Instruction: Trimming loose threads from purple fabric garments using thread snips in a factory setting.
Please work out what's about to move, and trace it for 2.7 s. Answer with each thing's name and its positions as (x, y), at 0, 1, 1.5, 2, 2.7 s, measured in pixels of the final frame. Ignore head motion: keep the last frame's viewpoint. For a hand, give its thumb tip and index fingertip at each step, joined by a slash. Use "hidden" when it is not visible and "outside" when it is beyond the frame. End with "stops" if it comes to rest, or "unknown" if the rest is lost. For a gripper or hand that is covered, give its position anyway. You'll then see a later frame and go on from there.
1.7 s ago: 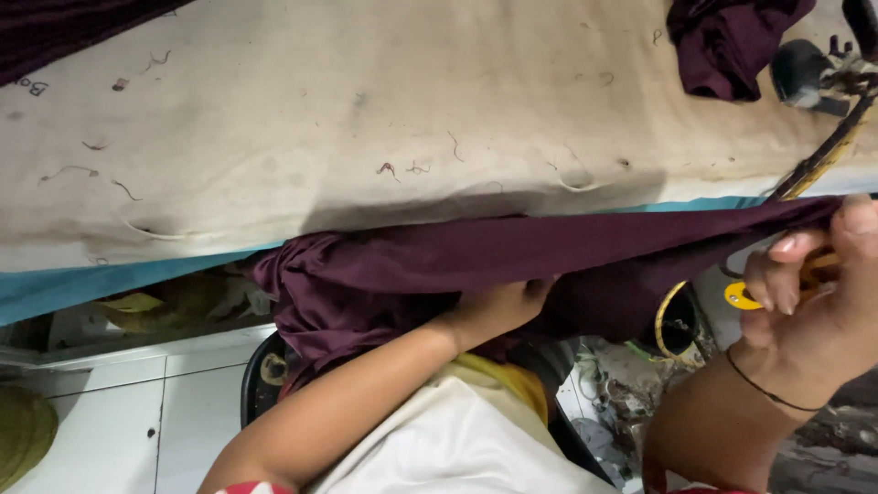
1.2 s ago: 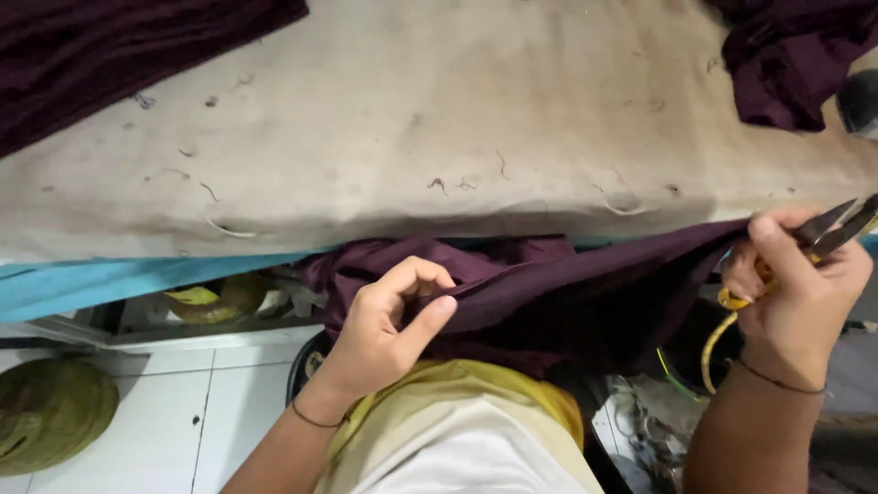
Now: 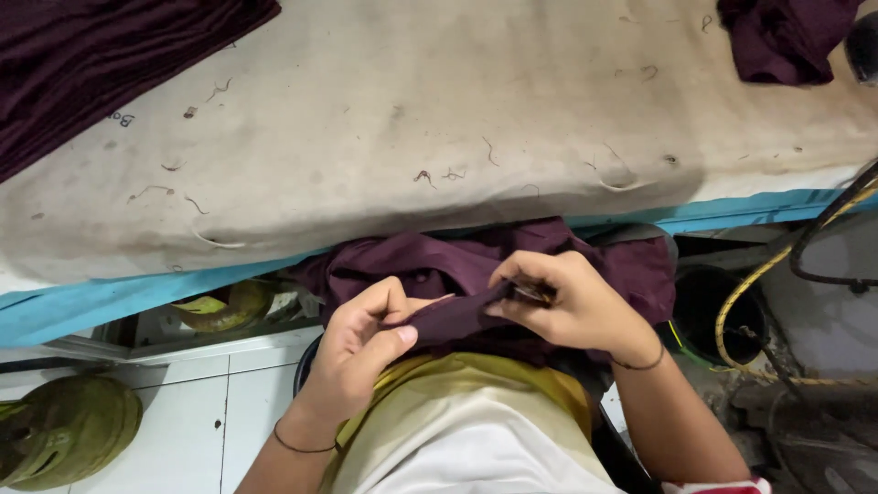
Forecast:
yellow thread snips: (535, 291) (566, 306) (535, 329) (575, 312) (566, 327)
left hand: (413, 328)/(382, 334) (402, 396)/(378, 378) (407, 407)/(380, 391) (398, 423)/(375, 392) (406, 434)/(383, 410)
right hand: (490, 312)/(494, 298) (536, 330)/(521, 271) (529, 332)/(523, 313) (556, 325)/(553, 291) (550, 343)/(541, 311)

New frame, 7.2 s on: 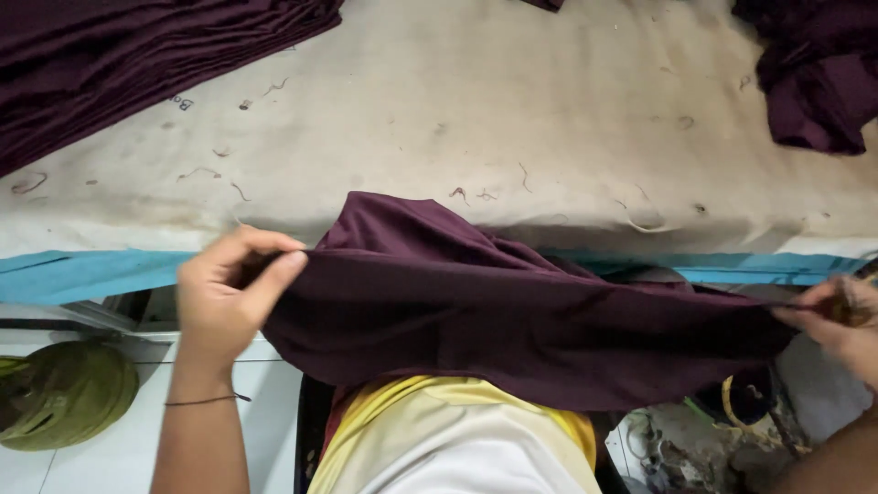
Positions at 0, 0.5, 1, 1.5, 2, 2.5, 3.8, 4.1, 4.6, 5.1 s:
purple satin garment: (508, 309) (498, 312) (479, 294) (512, 305) (516, 304) (523, 310) (514, 316) (541, 275) (542, 272) (543, 304)
yellow thread snips: hidden (691, 321) (603, 320) (706, 277) (708, 287) (706, 290) (612, 319) (617, 331) (603, 323) (645, 319)
left hand: (296, 253)/(294, 252) (442, 323)/(444, 325) (467, 337)/(469, 323) (421, 342)/(413, 311) (405, 316)/(409, 301) (408, 328)/(399, 321) (506, 311)/(504, 283) (538, 316)/(541, 287) (547, 324)/(551, 297) (548, 312)/(549, 283)

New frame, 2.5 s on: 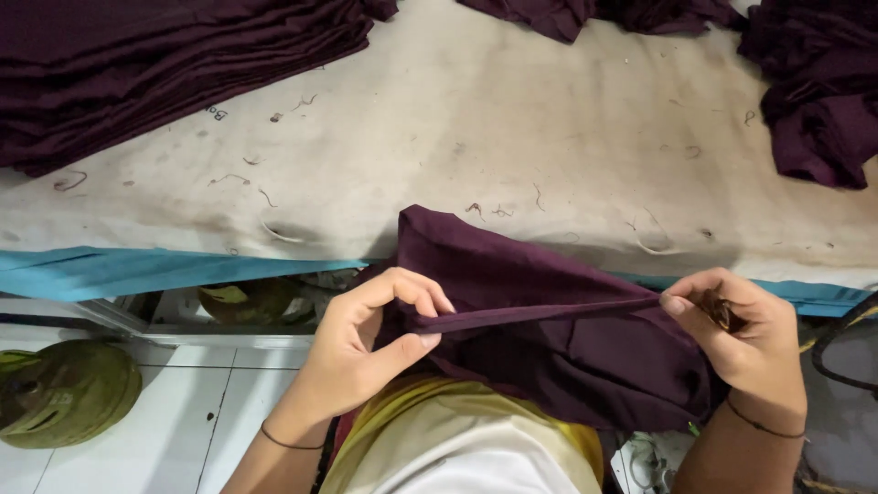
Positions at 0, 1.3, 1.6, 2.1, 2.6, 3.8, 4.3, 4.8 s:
purple satin garment: (542, 322) (537, 325) (564, 287) (564, 285) (564, 315) (556, 295) (575, 213) (535, 277)
yellow thread snips: (719, 312) (631, 333) (637, 343) (623, 335) (664, 334) (740, 260) (829, 282) outside
left hand: (435, 333)/(427, 324) (529, 320)/(528, 294) (561, 325)/(564, 298) (569, 334)/(573, 309) (568, 323)/(570, 296) (470, 305)/(473, 309) (427, 210)/(455, 163) (313, 216)/(337, 207)
right hand: (668, 300)/(670, 307) (614, 345)/(630, 317) (622, 345)/(639, 327) (621, 340)/(636, 326) (595, 340)/(609, 290) (685, 243)/(693, 239) unknown

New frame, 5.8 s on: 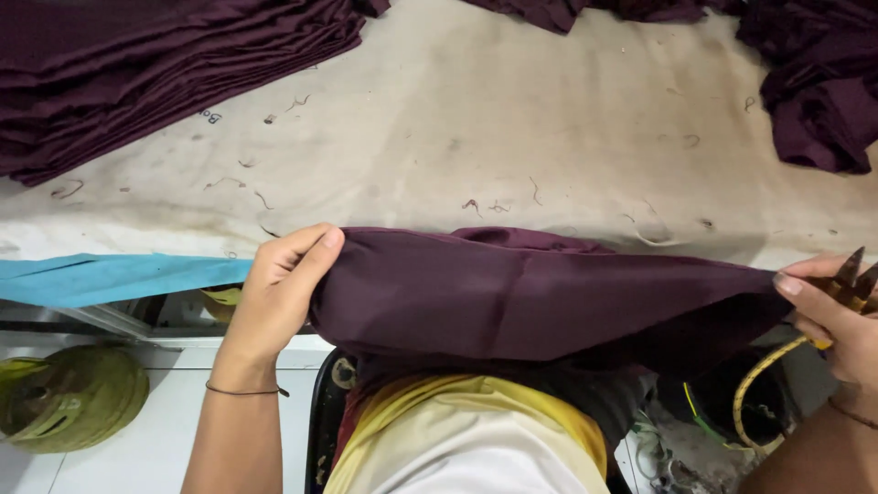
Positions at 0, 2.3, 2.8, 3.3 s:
purple satin garment: (521, 305) (521, 326) (499, 325) (511, 324)
yellow thread snips: (846, 295) hidden (806, 269) (629, 252)
left hand: (339, 232)/(310, 276) (308, 287)/(308, 288) (359, 257)/(367, 253) (438, 303)/(462, 268)

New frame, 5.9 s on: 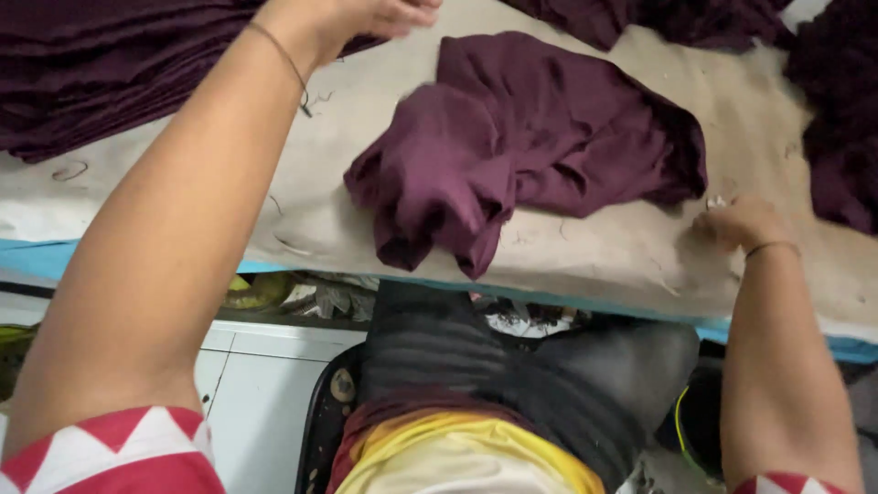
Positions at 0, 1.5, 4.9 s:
purple satin garment: (514, 144) outside (610, 14)
yellow thread snips: (716, 209) (787, 100) hidden
left hand: (418, 19)/(437, 11) outside outside
right hand: (702, 224)/(718, 230) outside unknown

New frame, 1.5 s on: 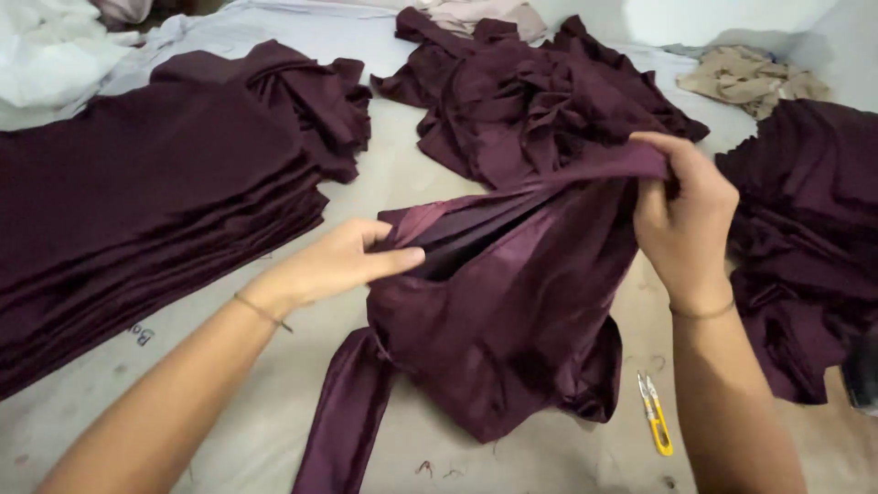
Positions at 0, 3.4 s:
purple satin garment: (501, 295) (505, 258)
left hand: (423, 263)/(428, 270) (232, 136)/(243, 119)

